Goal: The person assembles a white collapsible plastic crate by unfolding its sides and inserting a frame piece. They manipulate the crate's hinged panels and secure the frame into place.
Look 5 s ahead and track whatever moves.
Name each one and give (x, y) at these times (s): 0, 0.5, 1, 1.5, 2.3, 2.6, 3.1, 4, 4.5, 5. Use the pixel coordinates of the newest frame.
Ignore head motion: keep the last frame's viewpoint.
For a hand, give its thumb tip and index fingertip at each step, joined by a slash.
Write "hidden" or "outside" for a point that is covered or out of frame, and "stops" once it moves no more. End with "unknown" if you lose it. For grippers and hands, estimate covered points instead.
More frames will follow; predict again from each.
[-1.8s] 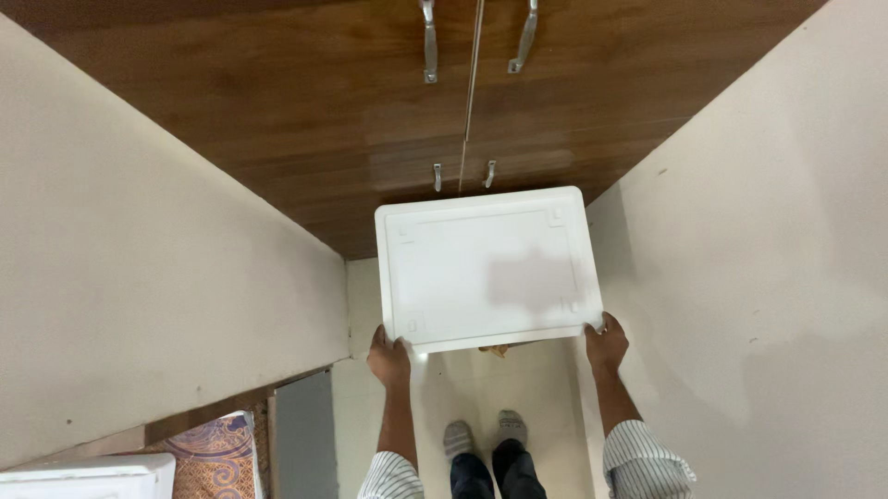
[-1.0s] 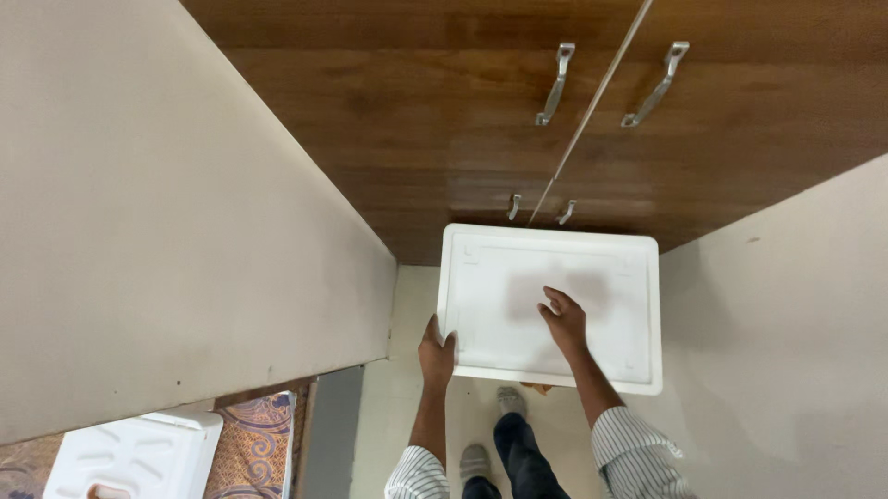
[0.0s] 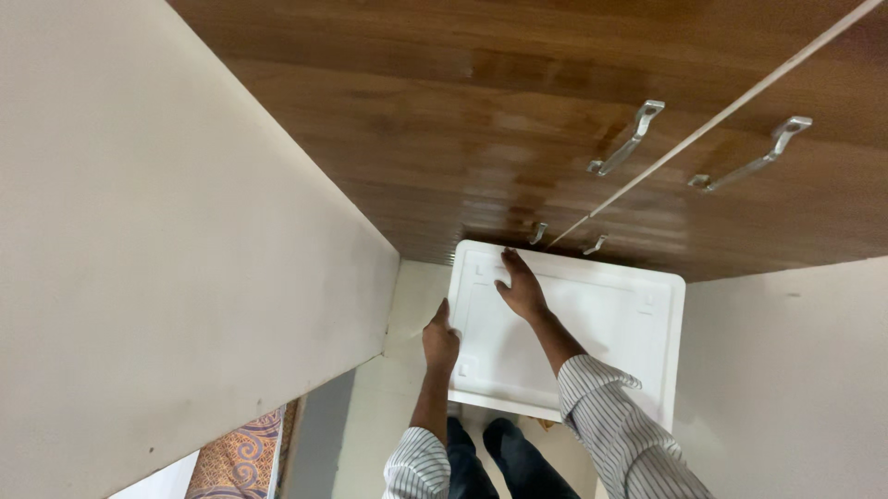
white rectangular plastic lid: (562, 334) (558, 341) (572, 335) (541, 325) (549, 316) (552, 319) (557, 329) stops
left hand: (446, 328)/(443, 298) (454, 324)/(445, 293) (533, 313)/(530, 283) (572, 308)/(576, 284) (607, 278)/(613, 250) (612, 278)/(617, 251) (607, 283)/(606, 267) (546, 381)/(544, 348) (520, 412)/(509, 360) outside/(493, 462)
right hand: (496, 282)/(504, 251) (509, 284)/(521, 258) (601, 321)/(620, 307) (629, 342)/(647, 333) (643, 322)/(668, 301) (644, 324)/(672, 303) (648, 350)/(664, 332) (643, 419)/(657, 393) (689, 442)/(658, 396) outside/(642, 442)

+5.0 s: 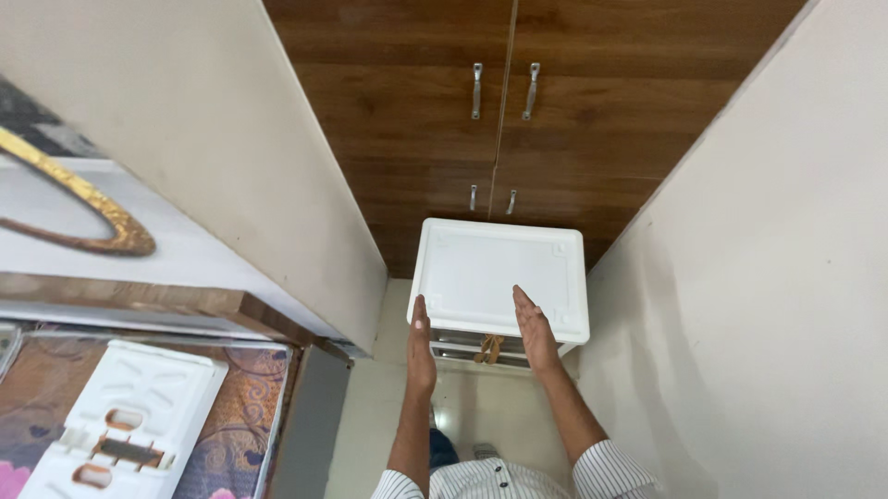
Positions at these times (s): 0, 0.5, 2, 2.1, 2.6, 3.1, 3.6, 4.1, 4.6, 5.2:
left hand: (418, 319)/(417, 299) (331, 387)/(328, 358) outside outside outside outside outside outside outside outside
right hand: (539, 306)/(518, 289) (454, 316)/(431, 304) (189, 487)/(174, 486) (173, 496)/(160, 496) outside outside outside outside outside (162, 424)/(168, 420)

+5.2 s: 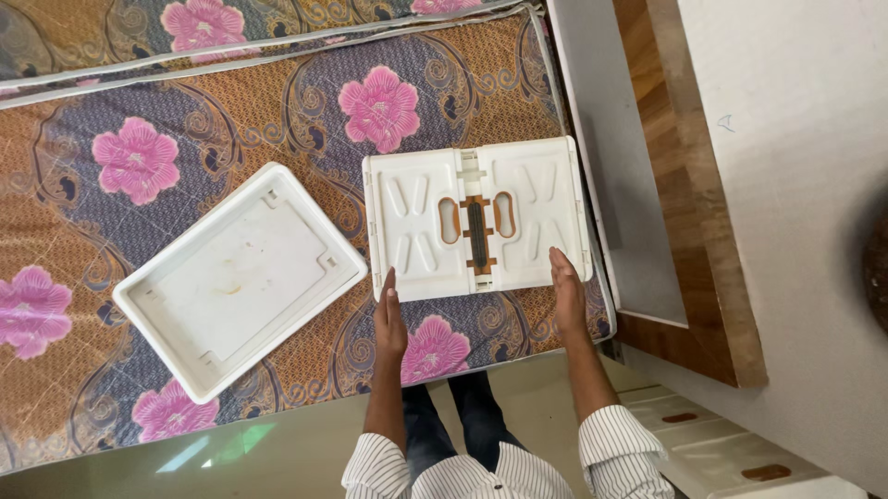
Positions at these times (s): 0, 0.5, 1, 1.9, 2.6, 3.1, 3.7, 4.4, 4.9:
white collapsible crate with orange handles: (476, 220) (492, 219) (490, 204) (515, 231) (518, 226) (499, 241) (472, 271) (542, 357) (626, 411)
left hand: (391, 289)/(391, 270) (404, 285)/(390, 270) (396, 272)/(381, 263) (417, 284)/(405, 273) (398, 302)/(375, 285) (350, 335)/(332, 309) (305, 362)/(291, 333) (373, 444)/(356, 407) (454, 464)/(446, 426)
right hand: (568, 266)/(557, 248) (617, 261)/(601, 250) (612, 242)/(597, 243) (631, 280)/(632, 269) (652, 285)/(656, 274) (637, 309)/(653, 296) (619, 353)/(634, 335) (684, 459)/(696, 439) outside

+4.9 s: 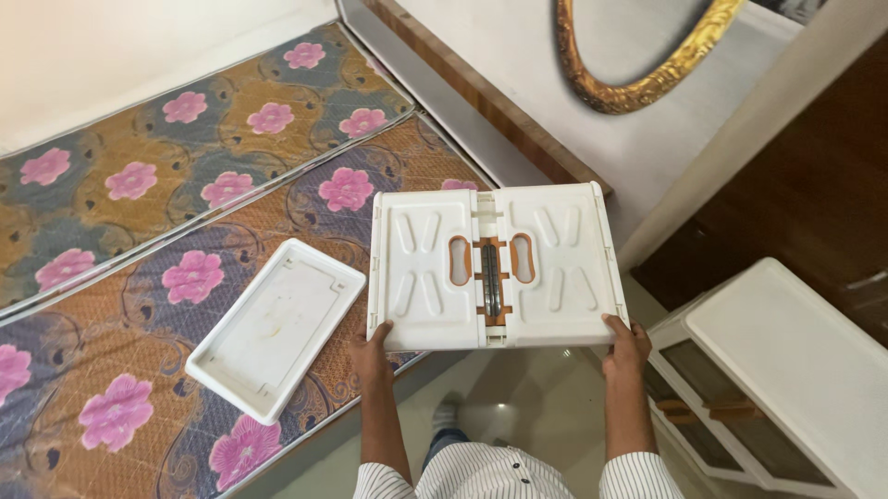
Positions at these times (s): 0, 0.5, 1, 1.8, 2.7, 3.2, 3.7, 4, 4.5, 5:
white collapsible crate with orange handles: (491, 268) (537, 277) (585, 323) (716, 443) (814, 476) (838, 437) (869, 426) (863, 422) stops
left hand: (390, 323)/(382, 311) (423, 293)/(419, 281) (465, 303)/(464, 286) (574, 375)/(574, 350) (666, 400)/(660, 376) (702, 365)/(695, 345) (732, 359)/(723, 339) (735, 361)/(730, 341) (729, 359)/(721, 338) (731, 362)/(718, 340)
right hand: (607, 315)/(619, 309) (638, 368)/(668, 370) (667, 454)/(684, 457) outside outside outside outside outside outside outside

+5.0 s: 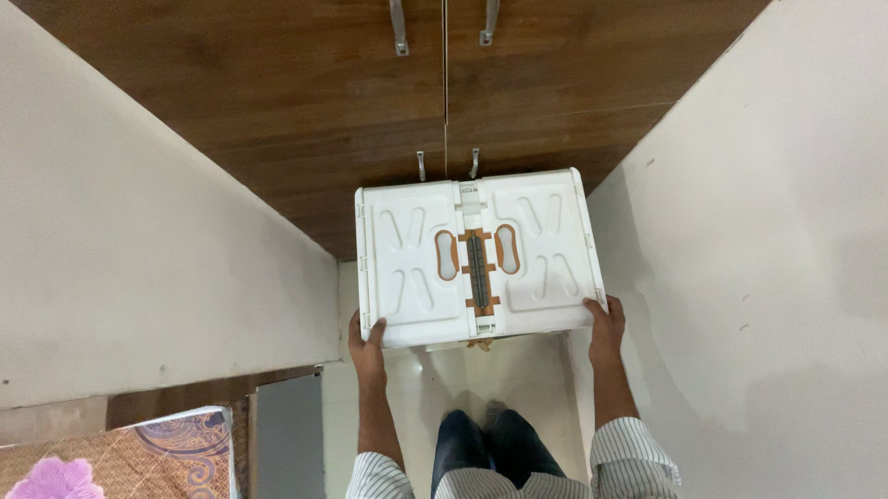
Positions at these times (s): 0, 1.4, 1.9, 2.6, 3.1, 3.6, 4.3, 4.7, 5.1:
white collapsible crate with orange handles: (477, 259) (467, 262) (467, 262) (471, 257) (472, 261) (466, 266) (463, 277) (460, 274) (470, 262)
left hand: (382, 321)/(363, 308) (361, 362)/(369, 336) (352, 381)/(364, 351) (341, 372)/(354, 341) (323, 386)/(337, 352) (269, 412)/(288, 372) (189, 497)/(207, 445) outside/(208, 454) (192, 497)/(217, 443)
right hand: (586, 303)/(595, 298) (534, 323)/(539, 299) (484, 339)/(484, 313) (461, 342)/(467, 314) (461, 344)/(463, 311) (408, 349)/(410, 307) (318, 383)/(306, 333) (310, 398)/(308, 330) (322, 407)/(334, 340)

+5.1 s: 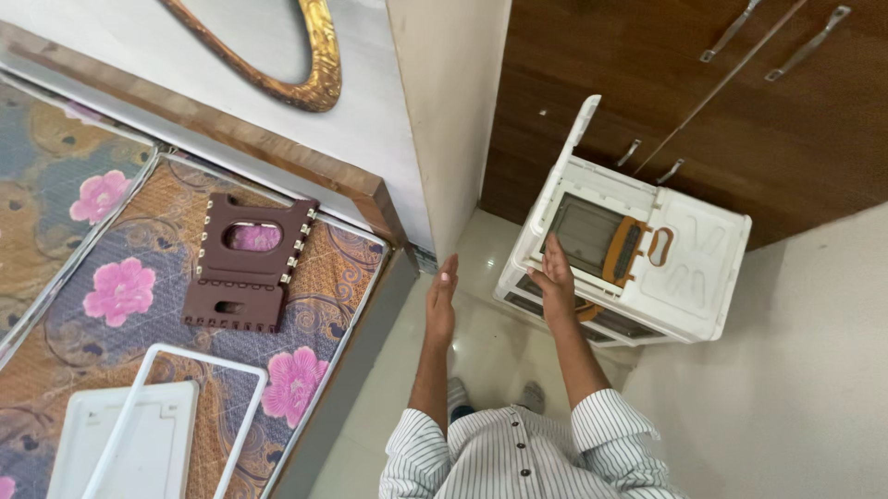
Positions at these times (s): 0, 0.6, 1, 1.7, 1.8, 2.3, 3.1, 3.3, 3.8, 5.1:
white collapsible crate with orange handles: (629, 251) (629, 251) (629, 251) (629, 251) (629, 251) (629, 251) (641, 249) (644, 250) (647, 253) (679, 258)
left hand: (444, 274)/(452, 257) (497, 273)/(507, 259) (572, 286)/(580, 273) (630, 298)/(633, 290) (632, 298)/(634, 291) (625, 298)/(625, 292) (651, 294)/(653, 290) (661, 292)/(665, 289) (692, 295)/(699, 295) (739, 306)/(744, 302)
right hand: (528, 271)/(552, 235) (585, 310)/(612, 280) (651, 326)/(676, 304) (690, 345)/(708, 324) (685, 345)/(703, 322) (662, 342)/(679, 323) (701, 362)/(723, 345) (712, 367)/(735, 351) (790, 392)/(769, 369) (827, 381)/(796, 353)

